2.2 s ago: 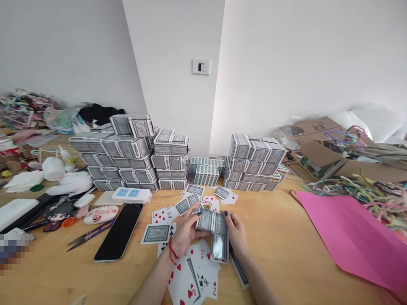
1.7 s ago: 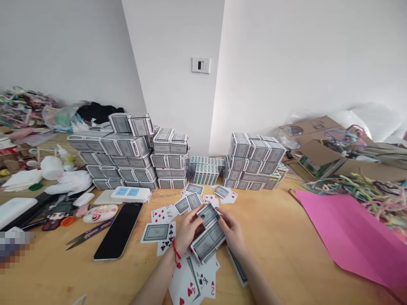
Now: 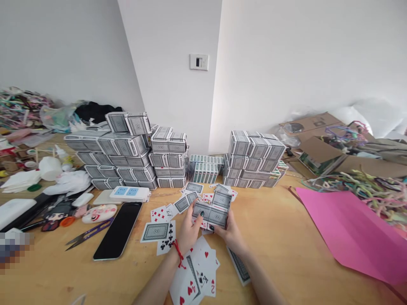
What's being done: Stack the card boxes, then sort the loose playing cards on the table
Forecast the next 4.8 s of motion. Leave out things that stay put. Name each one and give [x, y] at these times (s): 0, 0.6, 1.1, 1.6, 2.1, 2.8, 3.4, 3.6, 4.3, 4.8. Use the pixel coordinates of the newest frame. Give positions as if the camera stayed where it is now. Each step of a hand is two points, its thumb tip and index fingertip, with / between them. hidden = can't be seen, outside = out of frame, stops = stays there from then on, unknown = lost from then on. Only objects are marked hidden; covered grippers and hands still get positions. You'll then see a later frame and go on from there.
L-shaped box made of playing cards: [213, 210] [205, 213] [209, 209] [204, 211] [209, 214] [237, 214] [241, 211] [250, 214] stops
grey-backed playing card: [238, 266] [238, 266] [238, 266] [238, 266] [238, 266] [238, 266] [238, 266] [237, 260] [220, 242] [220, 242]
spread of loose playing cards: [193, 259] [193, 259] [193, 259] [193, 259] [193, 259] [191, 256] [193, 252] [195, 247] [198, 239] [197, 241]
left hand: [201, 215]/[199, 201] [192, 208]/[187, 196] [203, 216]/[189, 197] [196, 210]/[187, 196] [186, 202]/[196, 197] [192, 213]/[189, 202] [191, 210]/[190, 200] [189, 268]/[188, 220] [201, 243]/[202, 222] [193, 236]/[199, 226]
right hand: [214, 226]/[219, 205] [222, 216]/[223, 203] [219, 220]/[226, 201] [223, 215]/[223, 205] [227, 212]/[224, 202] [254, 207]/[252, 203] [255, 212]/[252, 209] [227, 273]/[226, 240] [219, 208]/[210, 200] [218, 195]/[217, 189]

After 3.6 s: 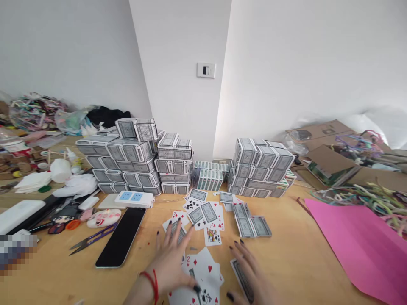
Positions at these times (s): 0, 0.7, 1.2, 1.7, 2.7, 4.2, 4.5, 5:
folded grey-backed playing card: [226, 197] [226, 197] [221, 200] [228, 224] [229, 213] [218, 211] stops
grey-backed joker card: hidden [210, 214] [210, 214] [210, 214] [203, 204] [203, 214] [203, 215] [203, 217]
grey-backed playing card: [244, 279] [225, 258] stops
left hand: [192, 283]/[191, 230] [204, 256]/[206, 232] [196, 247]/[203, 236] [192, 236]/[196, 220] [200, 205]/[199, 199] [197, 211]/[200, 205] [198, 212]/[201, 208] [198, 214]/[202, 210]
right hand: [232, 291]/[231, 254] [223, 219]/[214, 210] [222, 204]/[222, 197] [224, 226]/[230, 218] [228, 214]/[231, 207] [222, 211]/[223, 200] stops

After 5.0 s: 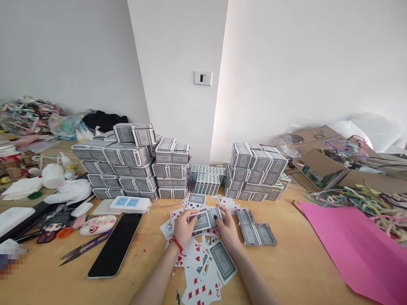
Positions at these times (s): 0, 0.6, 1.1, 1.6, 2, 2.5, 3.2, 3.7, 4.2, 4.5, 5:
folded grey-backed playing card: [214, 216] [207, 219] [205, 219] [205, 220] [208, 219] [218, 208] stops
grey-backed joker card: [201, 221] [199, 221] [199, 220] [199, 221] [199, 219] [201, 216] [206, 236] [206, 236] [206, 236] [207, 233] [202, 230]
red diamonds playing card: hidden hidden hidden hidden hidden hidden [185, 204] [217, 215] [213, 216] [220, 211] [218, 212]
left hand: [196, 218]/[199, 214] [192, 214]/[196, 211] [192, 216]/[196, 209] [192, 218]/[198, 210] [195, 216]/[198, 207] [198, 222]/[199, 209] [177, 211]/[181, 204] [203, 224]/[199, 208] [203, 226]/[200, 214] [207, 237]/[203, 216] [202, 224]/[196, 223]
right hand: [217, 216]/[219, 205] [210, 221]/[211, 208] [205, 230]/[209, 208] [204, 231]/[210, 209] [207, 225]/[212, 207] [222, 215]/[236, 204] [223, 215]/[224, 213] [227, 214]/[224, 217] [218, 219]/[220, 226] [223, 217]/[225, 224] [222, 217]/[226, 225]

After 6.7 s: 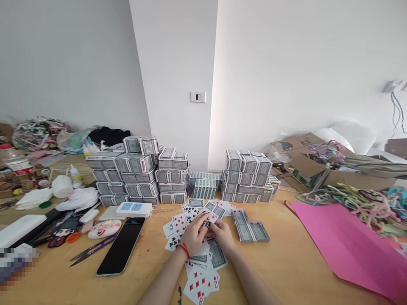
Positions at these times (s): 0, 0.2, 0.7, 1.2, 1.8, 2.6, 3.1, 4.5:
red diamonds playing card: [212, 217] [212, 217] [212, 219] [213, 219] [214, 217] [213, 214] [208, 214] [203, 217]
left hand: [205, 227]/[210, 216] [202, 224]/[207, 212] [201, 217]/[200, 216] [199, 217]/[197, 223] [200, 218]/[199, 225] [200, 219]/[198, 224] [202, 222]/[203, 218] [205, 224]/[203, 225]

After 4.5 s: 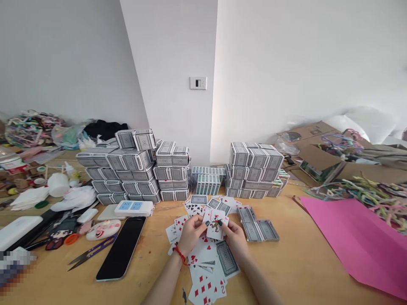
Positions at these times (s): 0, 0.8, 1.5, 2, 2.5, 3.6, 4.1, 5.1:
red diamonds playing card: [207, 217] [208, 217] [210, 219] [206, 218] [208, 220] [210, 220] [223, 221] [222, 219]
left hand: [210, 224]/[207, 225] [209, 224]/[210, 224] [208, 221]/[214, 222] [204, 219]/[210, 217] [208, 222]/[213, 219] [211, 223]/[215, 218] [213, 224]/[214, 220] [210, 223]/[208, 221]

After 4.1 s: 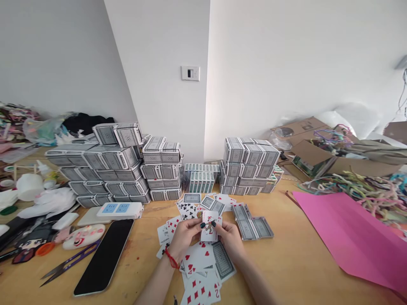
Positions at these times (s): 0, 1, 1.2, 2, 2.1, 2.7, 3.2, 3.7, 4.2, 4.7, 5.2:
left hand: [206, 225]/[208, 220] [204, 224]/[202, 222] [203, 222]/[200, 221] [204, 224]/[204, 227] [203, 223]/[205, 226] [204, 224]/[203, 226] [205, 224]/[199, 229] [204, 224]/[196, 229] [200, 222]/[194, 229] [205, 222]/[201, 224] [200, 221]/[196, 222]
right hand: [215, 224]/[209, 228] [213, 224]/[209, 225] [206, 231]/[205, 232] [205, 233]/[204, 238] [206, 234]/[205, 238] [206, 234]/[208, 241] [204, 237]/[208, 246] [203, 233]/[207, 248] [199, 237]/[201, 244] [206, 230]/[205, 234] [216, 221]/[211, 225]

